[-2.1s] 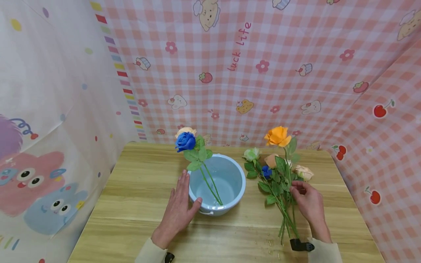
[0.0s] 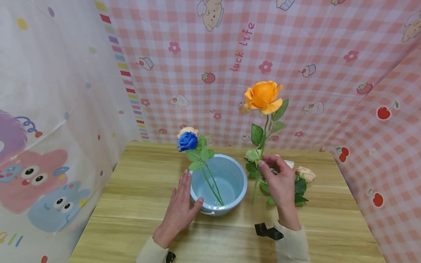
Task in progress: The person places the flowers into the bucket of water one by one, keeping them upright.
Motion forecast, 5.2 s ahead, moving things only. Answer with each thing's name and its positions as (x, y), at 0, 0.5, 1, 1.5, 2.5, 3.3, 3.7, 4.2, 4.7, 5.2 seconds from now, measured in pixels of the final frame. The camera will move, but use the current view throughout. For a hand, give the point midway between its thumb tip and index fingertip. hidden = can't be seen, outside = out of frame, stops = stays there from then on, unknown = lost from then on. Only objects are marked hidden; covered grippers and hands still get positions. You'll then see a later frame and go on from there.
orange rose: (266, 130) (256, 122) (242, 131) (230, 138) (214, 145) (206, 150) (206, 151) (208, 150) stops
right hand: (258, 158) (248, 153) (237, 157) (229, 163) (217, 170) (213, 173) (213, 173) (212, 172) (220, 166) (237, 168)

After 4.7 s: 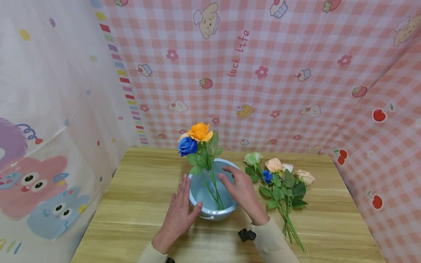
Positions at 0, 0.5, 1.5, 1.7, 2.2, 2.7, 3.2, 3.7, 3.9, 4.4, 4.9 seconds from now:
right hand: (219, 169) (235, 172) (265, 183) (268, 185) (272, 189) (273, 191) (272, 193) (270, 195) stops

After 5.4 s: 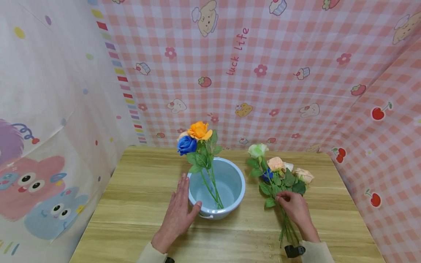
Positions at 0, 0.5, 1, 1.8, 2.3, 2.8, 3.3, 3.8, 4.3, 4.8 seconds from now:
pale green rose: (270, 179) (269, 170) (270, 162) (269, 152) (263, 143) (262, 134) (258, 123) (244, 123) (225, 139) (216, 147)
right hand: (273, 194) (274, 188) (273, 183) (267, 177) (260, 170) (256, 162) (249, 156) (237, 155) (224, 165) (217, 172)

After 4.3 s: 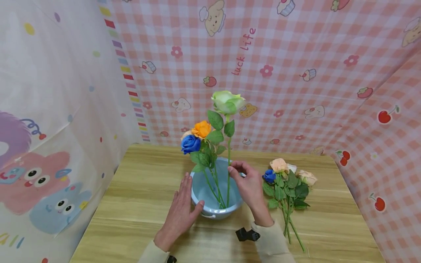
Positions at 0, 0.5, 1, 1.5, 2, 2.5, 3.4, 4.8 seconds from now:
pale green rose: (230, 139) (219, 147) (212, 151) (208, 155) stops
right hand: (227, 165) (221, 172) (216, 173) (215, 175) (213, 177) (213, 177) (223, 170) (264, 187)

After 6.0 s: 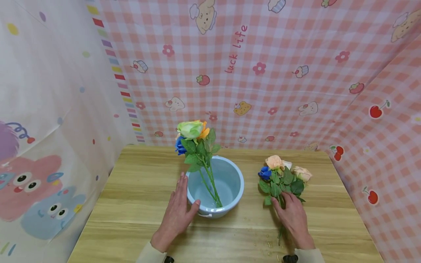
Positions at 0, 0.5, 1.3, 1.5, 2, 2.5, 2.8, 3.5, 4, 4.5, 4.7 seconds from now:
peach rose: (277, 183) (277, 183) (277, 184) (277, 184) (274, 182) (274, 178) (275, 175) (274, 170) (273, 165) (270, 160) (269, 158)
right hand: (274, 193) (275, 195) (273, 196) (274, 196) (273, 196) (274, 193) (274, 191) (273, 184) (270, 180) (267, 176) (266, 175)

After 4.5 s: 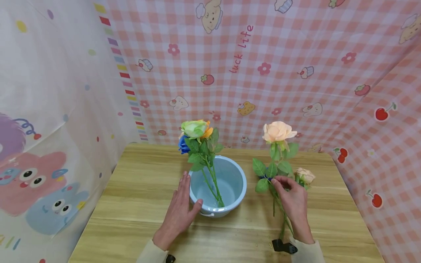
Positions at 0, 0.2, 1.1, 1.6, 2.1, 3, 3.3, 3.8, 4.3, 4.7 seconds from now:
peach rose: (274, 161) (273, 159) (265, 147) (256, 138) (245, 136) (231, 147) (227, 150) (221, 153) (218, 153) (216, 155)
right hand: (270, 177) (269, 176) (259, 165) (250, 158) (240, 156) (231, 163) (229, 165) (224, 166) (220, 167) (217, 169)

